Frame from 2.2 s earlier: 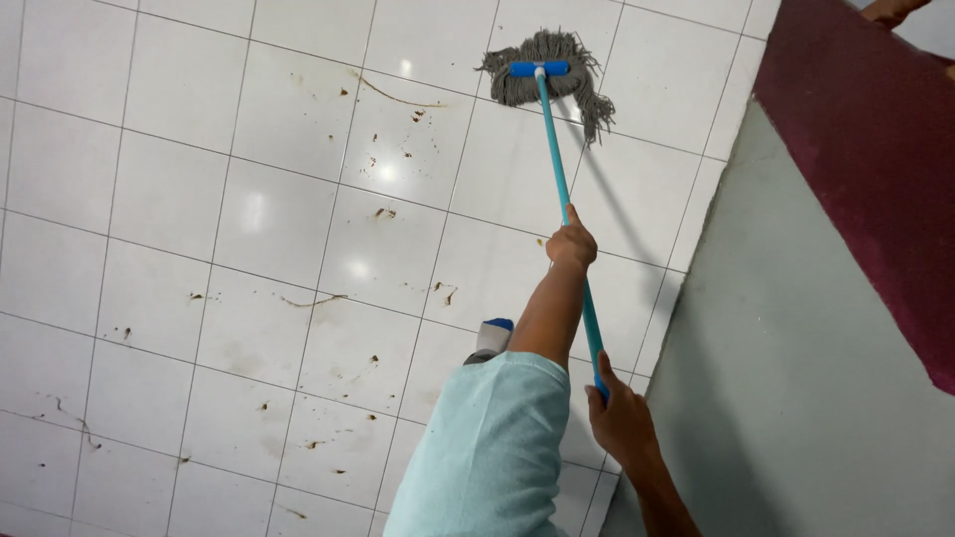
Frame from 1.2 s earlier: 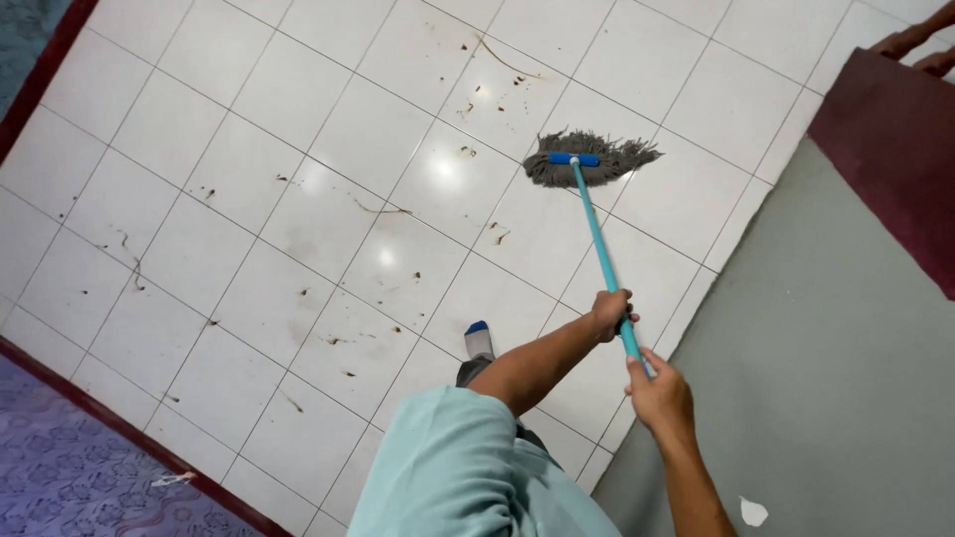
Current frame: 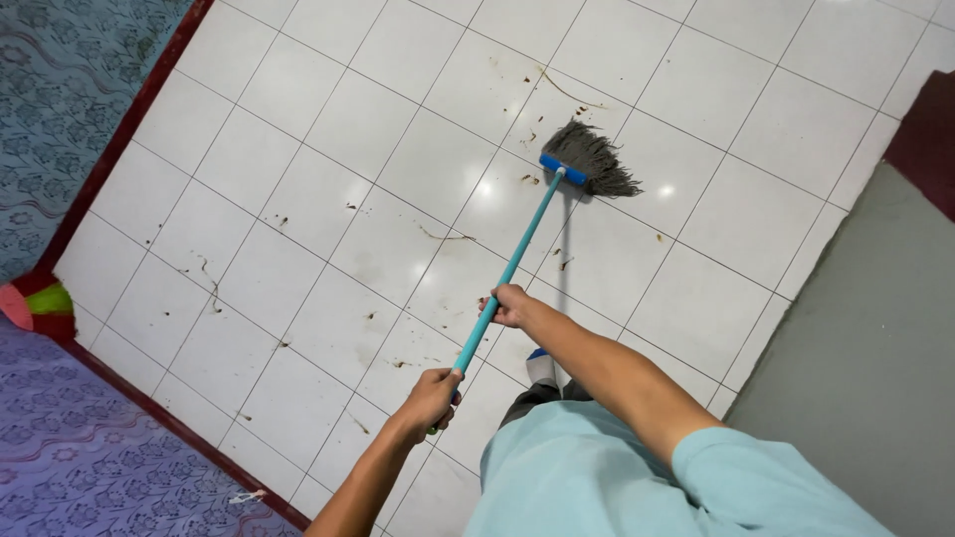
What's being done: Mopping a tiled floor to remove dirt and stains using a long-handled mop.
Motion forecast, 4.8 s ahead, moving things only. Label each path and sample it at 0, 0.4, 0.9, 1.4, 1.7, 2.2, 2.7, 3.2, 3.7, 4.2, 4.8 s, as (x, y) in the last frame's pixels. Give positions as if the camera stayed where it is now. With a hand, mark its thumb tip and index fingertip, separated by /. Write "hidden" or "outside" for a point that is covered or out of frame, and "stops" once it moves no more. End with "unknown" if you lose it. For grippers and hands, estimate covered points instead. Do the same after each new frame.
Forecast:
string mop with teal handle: (527, 239) (554, 205) (627, 85) (592, 102) (535, 174) (528, 144) (544, 27) (507, 100) (477, 161) (493, 25) (471, 88)
left hand: (455, 372)/(464, 382) (490, 296)/(500, 305) (603, 166)/(617, 169) (574, 199)/(585, 201) (495, 280)/(506, 286) (487, 232)/(498, 236) (509, 101)/(518, 103) (459, 199)/(470, 203) (424, 265)/(436, 272) (458, 110)/(469, 117) (435, 194)/(443, 199)
right hand: (492, 289)/(491, 296) (526, 244)/(520, 255) (606, 147)/(615, 145) (587, 157)/(597, 154) (524, 224)/(537, 220) (519, 192)/(533, 190) (542, 79)/(557, 80) (497, 157)/(513, 155) (460, 212)/(481, 199) (488, 84)/(506, 73) (465, 147)/(481, 137)

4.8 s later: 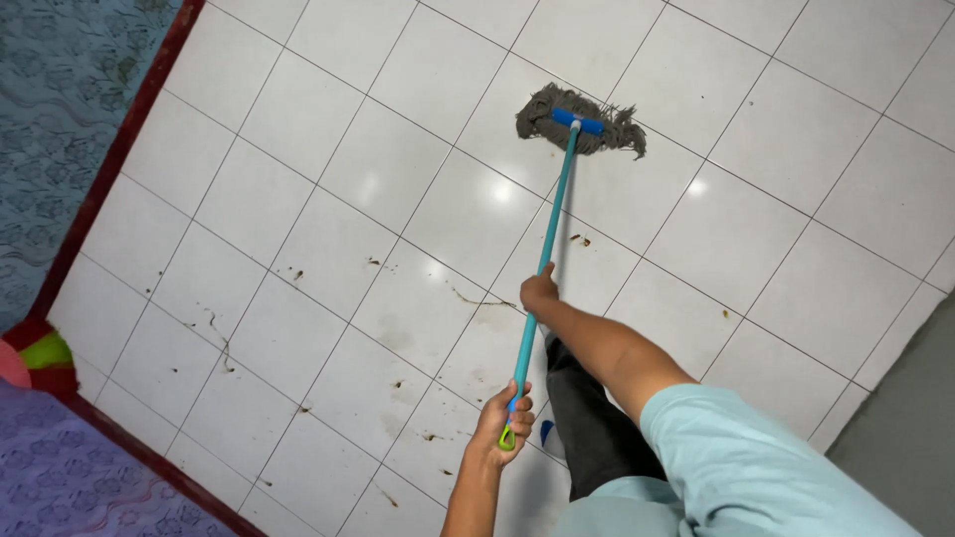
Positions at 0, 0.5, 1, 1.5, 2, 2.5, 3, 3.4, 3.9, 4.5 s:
string mop with teal handle: (554, 219) (520, 286) (568, 68) (584, 106) (543, 307) (599, 161) (614, 70) (499, 158) (431, 168) (367, 134)
left hand: (515, 379)/(526, 386) (467, 457)/(482, 468) (533, 207)/(544, 215) (546, 260)/(553, 273) (478, 491)/(481, 514) (540, 308)/(544, 325) (553, 222)/(563, 243) (422, 318)/(419, 350) (339, 304)/(332, 331) (267, 271)/(262, 293)
right hand: (538, 281)/(556, 260) (501, 342)/(521, 323) (552, 141)/(568, 132) (566, 178)/(582, 170) (515, 368)/(536, 353) (570, 223)/(588, 214) (590, 148)/(609, 140) (463, 243)/(488, 230) (405, 235)/(433, 220) (348, 209)/(380, 193)

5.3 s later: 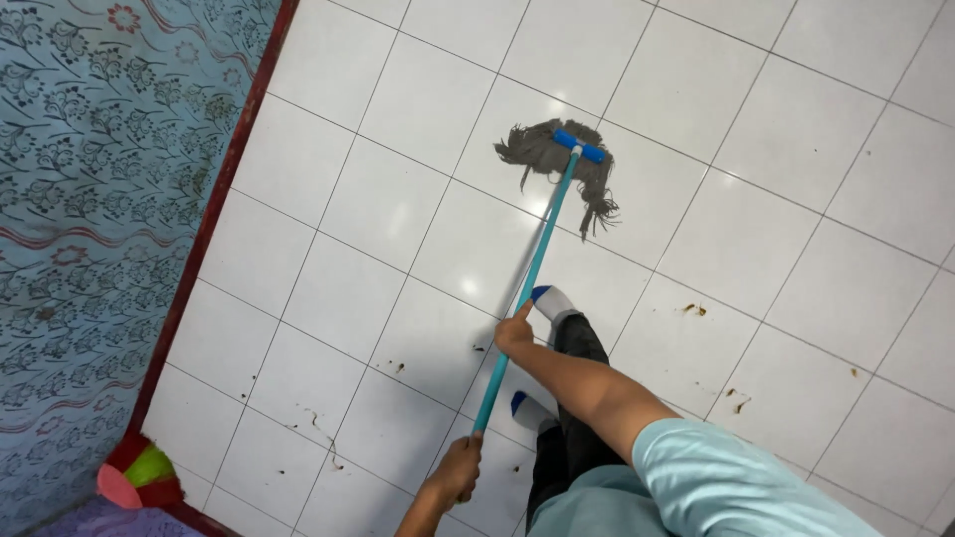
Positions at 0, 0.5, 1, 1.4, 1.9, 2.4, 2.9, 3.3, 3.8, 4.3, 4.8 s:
string mop with teal handle: (540, 249) (552, 137) (424, 301) (379, 327) (405, 129) (416, 171) (349, 329) (346, 242) (334, 81) (263, 170) (185, 237)
left hand: (477, 433)/(480, 450) (498, 299)/(506, 326) (357, 485)/(356, 516) (307, 510)/outside (356, 288)/(368, 314) (353, 335)/(366, 360) (265, 517)/outside (271, 410)/(277, 434) (261, 216)/(286, 242) (152, 321)/(166, 338) (73, 392)/(62, 415)
right hand: (504, 324)/(529, 304) (525, 209)/(549, 194) (402, 368)/(434, 344) (356, 396)/(390, 365) (397, 201)/(424, 184) (400, 246)/(429, 227) (336, 385)/(369, 366) (339, 312)/(373, 287) (347, 158)/(376, 139) (255, 243)/(291, 229) (155, 302)/(199, 283)

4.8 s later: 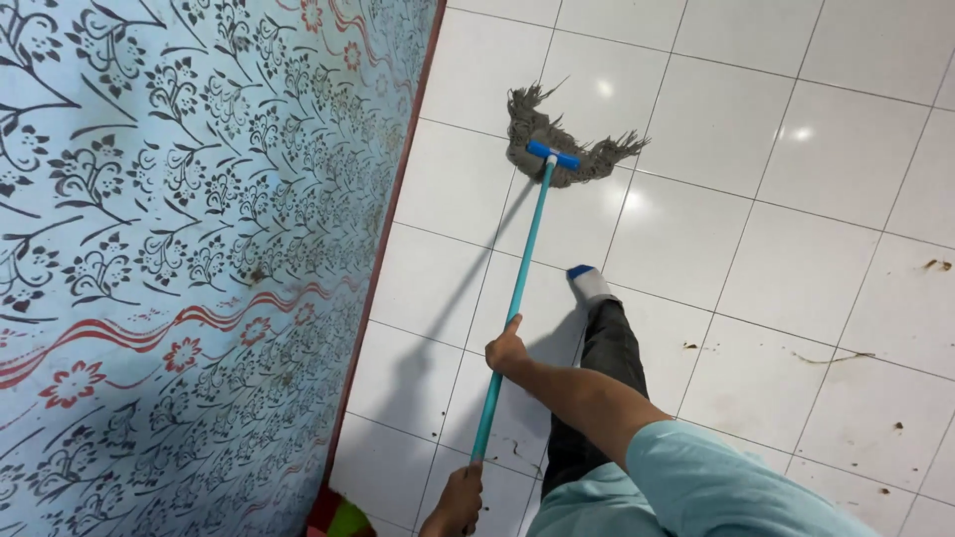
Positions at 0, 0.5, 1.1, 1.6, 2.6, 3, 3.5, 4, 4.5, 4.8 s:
string mop with teal handle: (525, 265) (545, 93) (510, 105) (431, 255) (388, 125) (382, 149) (400, 215) (636, 163) (840, 130) (752, 119)
left hand: (475, 453)/(480, 480) (510, 255)/(522, 279) (460, 273)/(471, 296) (374, 435)/(378, 463) (344, 280)/(354, 301) (344, 317)/(345, 342) (331, 374)/(332, 409) (487, 256)/(470, 289) (699, 174)/(670, 208) (594, 195)/(578, 234)
right hand: (494, 342)/(524, 314) (524, 189)/(551, 160) (487, 195)/(513, 174) (430, 345)/(429, 341) (393, 208)/(417, 183) (378, 230)/(401, 208) (375, 276)/(405, 251) (564, 206)/(596, 203) (756, 163)/(783, 171) (664, 159)/(698, 162)

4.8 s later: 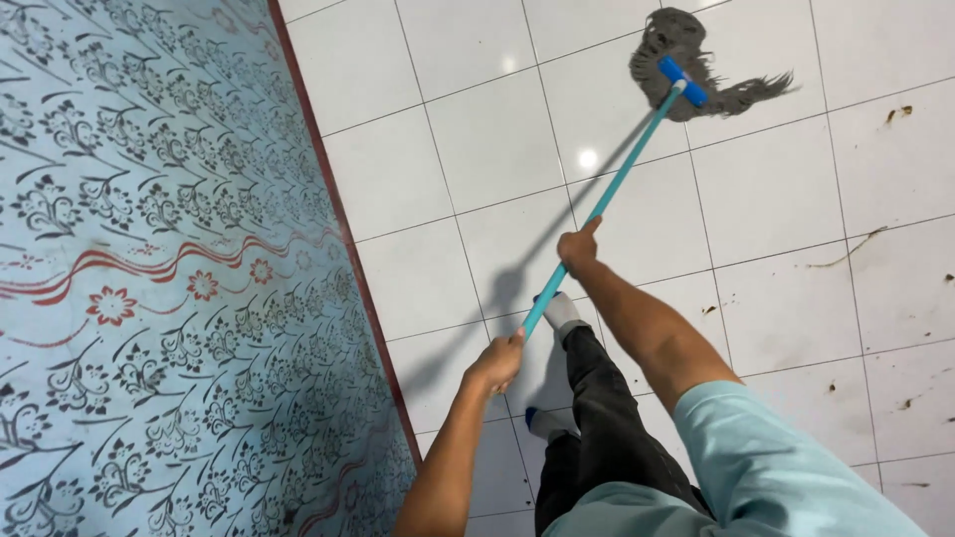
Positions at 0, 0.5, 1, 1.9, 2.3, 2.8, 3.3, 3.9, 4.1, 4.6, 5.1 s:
string mop with teal handle: (621, 175) (435, 298) (405, 369) (475, 231) (628, 166) (935, 65) outside (870, 168) (829, 194) outside outside
left hand: (517, 331)/(524, 366) (420, 484)/(438, 515) outside (347, 429)/(361, 413) (480, 303)/(474, 281) (777, 167)/(740, 182) outside (705, 288)/(695, 312) (674, 322)/(658, 344) (869, 207)/(840, 229) outside
right hand: (567, 236)/(600, 217) (431, 364)/(449, 326) (419, 404)/(428, 372) (405, 292)/(398, 304) (531, 202)/(527, 214) (801, 110)/(803, 121) outside (768, 223)/(755, 217) (727, 240)/(711, 240) (888, 144)/(890, 153) outside

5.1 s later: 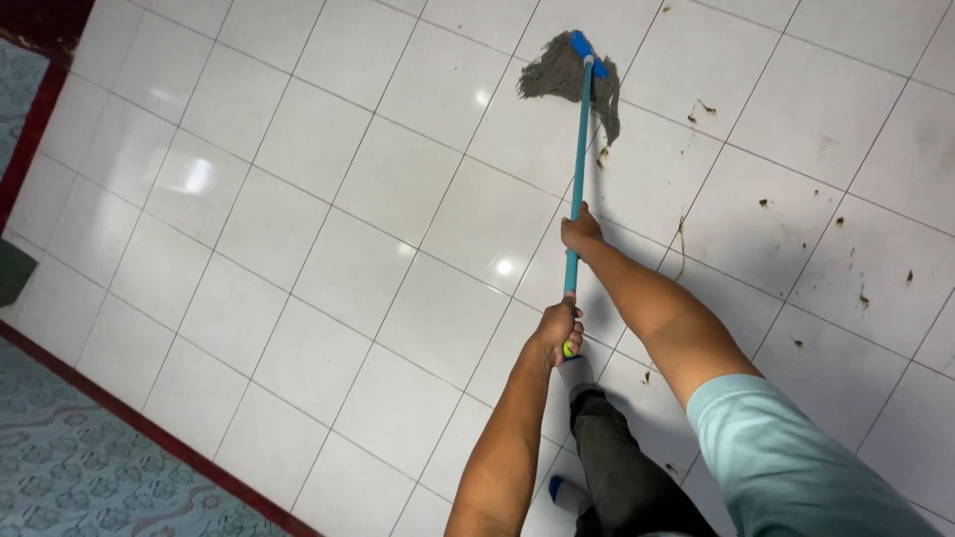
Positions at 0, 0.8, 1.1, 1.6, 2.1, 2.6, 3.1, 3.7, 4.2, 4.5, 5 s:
string mop with teal handle: (580, 149) (507, 410) (522, 307) (611, 13) outside (550, 188) (474, 491) outside outside outside outside
left hand: (568, 296)/(581, 318) outside (482, 483)/(486, 512) (582, 156)/(592, 181) (602, 111)/(614, 139) (540, 353)/(556, 379) outside outside outside outside outside
right hand: (566, 222)/(585, 207) (485, 504)/(505, 467) (494, 408)/(509, 383) (581, 114)/(592, 103) (600, 75)/(614, 59) (534, 293)/(549, 269) outside outside outside outside outside

